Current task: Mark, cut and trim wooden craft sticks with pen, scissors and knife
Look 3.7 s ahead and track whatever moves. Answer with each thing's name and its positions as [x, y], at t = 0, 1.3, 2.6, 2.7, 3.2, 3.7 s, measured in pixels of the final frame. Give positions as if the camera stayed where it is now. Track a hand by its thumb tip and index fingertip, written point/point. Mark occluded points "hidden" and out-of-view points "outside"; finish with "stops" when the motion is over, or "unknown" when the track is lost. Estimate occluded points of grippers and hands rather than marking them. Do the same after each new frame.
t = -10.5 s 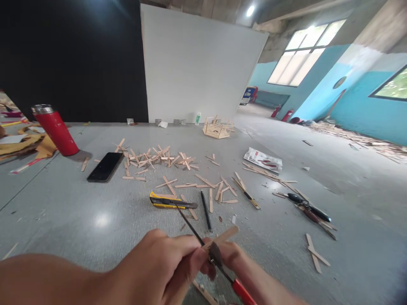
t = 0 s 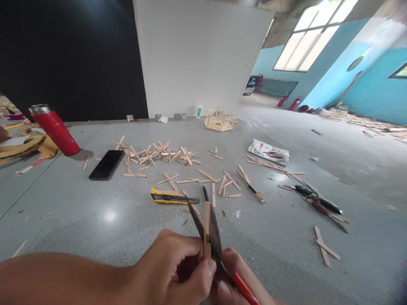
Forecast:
marked wooden craft stick: [207, 237] [212, 230] [210, 229] [209, 229] [211, 230] [214, 240]
left hand: [224, 264]/[228, 301] [229, 256]/outside [216, 237]/[202, 272] [215, 238]/[204, 269] [217, 240]/[208, 273] [220, 249]/[212, 284]
right hand: [220, 291]/[213, 288] [225, 287]/[217, 289] [224, 276]/[207, 275] [223, 276]/[208, 277] [235, 299]/[208, 286] outside/[201, 279]

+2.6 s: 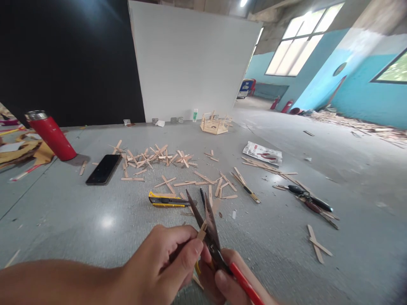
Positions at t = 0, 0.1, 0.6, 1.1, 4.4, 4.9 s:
marked wooden craft stick: [205, 229] [205, 229] [206, 230] [209, 240] [207, 255] [210, 254]
left hand: [210, 236]/[198, 271] [209, 237]/[201, 269] [211, 239]/[204, 272] [214, 247]/[208, 283] [215, 274]/[196, 228] [213, 256]/[193, 228]
right hand: [219, 275]/[204, 275] [219, 275]/[205, 277] [229, 295]/[205, 287] [222, 304]/[199, 280] unknown

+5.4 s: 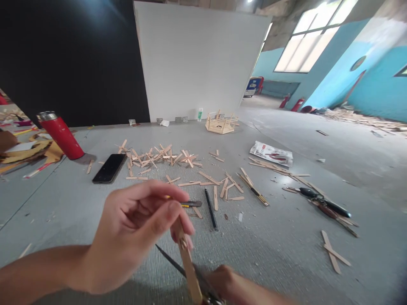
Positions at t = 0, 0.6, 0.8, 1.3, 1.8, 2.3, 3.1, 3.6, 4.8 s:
scissors with red and yellow handles: [205, 290] [190, 254] [198, 264] stops
marked wooden craft stick: [185, 250] [195, 244] [204, 257] [210, 267] [212, 265] [208, 277] [213, 236] [222, 244] [215, 232]
left hand: [184, 206]/[191, 206] [204, 209]/[196, 216] [215, 222]/[202, 229] [219, 233]/[202, 238] [220, 232]/[203, 236] [223, 239]/[213, 250] [223, 245]/[210, 248] [222, 250]/[210, 263] [205, 227]/[189, 264]
right hand: outside [207, 253]/[197, 250] [209, 253]/[203, 264] [210, 262]/[203, 272] [209, 261]/[208, 276] [206, 270]/[201, 283] [212, 243]/[211, 251] [220, 243]/[216, 248] [219, 231]/[207, 219]

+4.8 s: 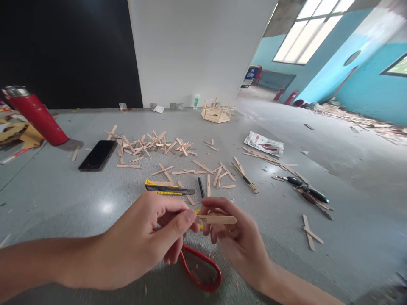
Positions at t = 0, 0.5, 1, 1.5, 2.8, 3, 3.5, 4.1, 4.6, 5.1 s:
marked wooden craft stick: [209, 219] [206, 226] [203, 223] [198, 221] [180, 189] [182, 194] [186, 193] [186, 192] [186, 191] [199, 200]
slim black and yellow craft knife: [247, 180] [247, 180] [247, 180] [247, 180] [247, 180] [247, 180] [239, 172] [195, 196] [204, 196] [202, 194]
left hand: [199, 215]/[182, 251] [202, 223]/[205, 230] [201, 223]/[196, 250] [202, 229]/[197, 251] [178, 190]/[174, 195] [176, 194]/[170, 203] [183, 194]/[178, 207] [181, 194]/[178, 207] [182, 194]/[172, 208] [190, 204]/[192, 199]
right hand: [212, 218]/[201, 206] [225, 230]/[217, 232] [218, 223]/[208, 224] [207, 230]/[197, 232] [186, 228]/[185, 232] [211, 211]/[208, 215] [244, 181]/[237, 180] [217, 212]/[198, 189] [205, 204]/[197, 195] [197, 203]/[195, 204]

